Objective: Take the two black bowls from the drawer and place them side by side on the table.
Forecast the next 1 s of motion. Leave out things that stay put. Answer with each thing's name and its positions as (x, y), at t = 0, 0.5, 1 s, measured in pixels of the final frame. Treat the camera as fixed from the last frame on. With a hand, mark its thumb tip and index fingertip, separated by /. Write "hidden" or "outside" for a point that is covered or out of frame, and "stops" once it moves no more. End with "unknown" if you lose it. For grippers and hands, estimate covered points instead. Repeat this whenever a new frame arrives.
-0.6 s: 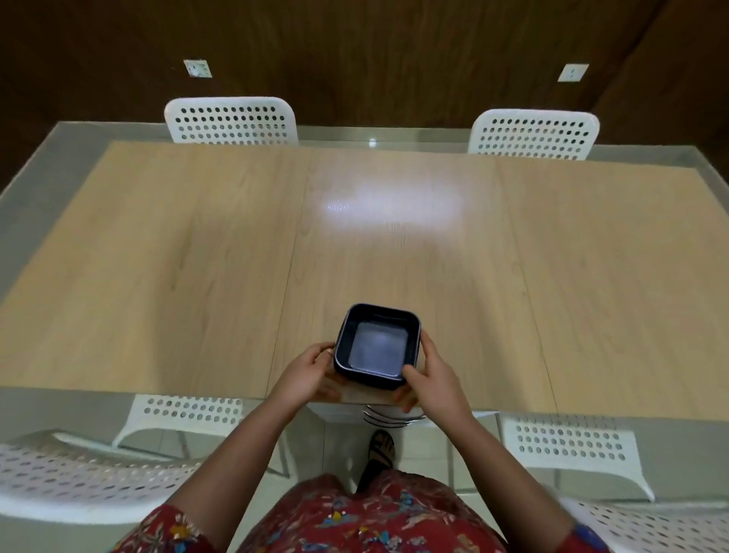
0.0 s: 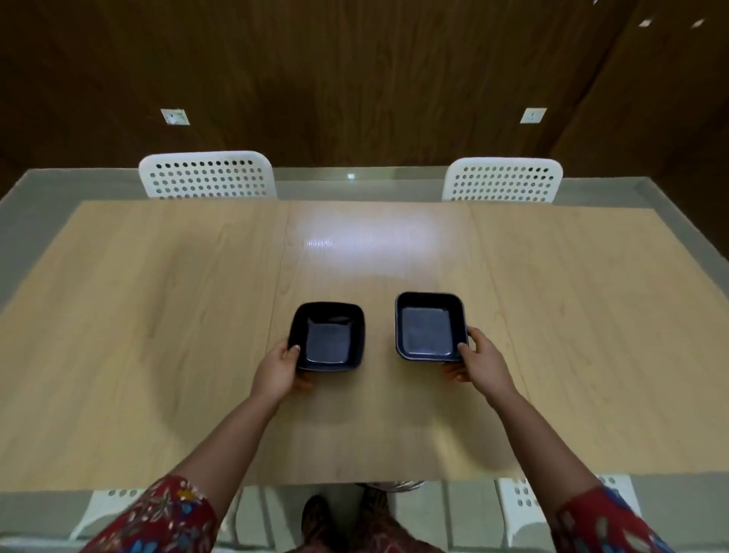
black square bowl with straight sides: (431, 326) (420, 304) (419, 303)
black square bowl with flared sides: (327, 336) (317, 309) (317, 308)
left hand: (297, 346)/(302, 342) (288, 319)/(296, 317) (280, 322)/(274, 321)
right hand: (464, 345)/(456, 329) (452, 321)/(444, 308) (451, 311)/(459, 312)

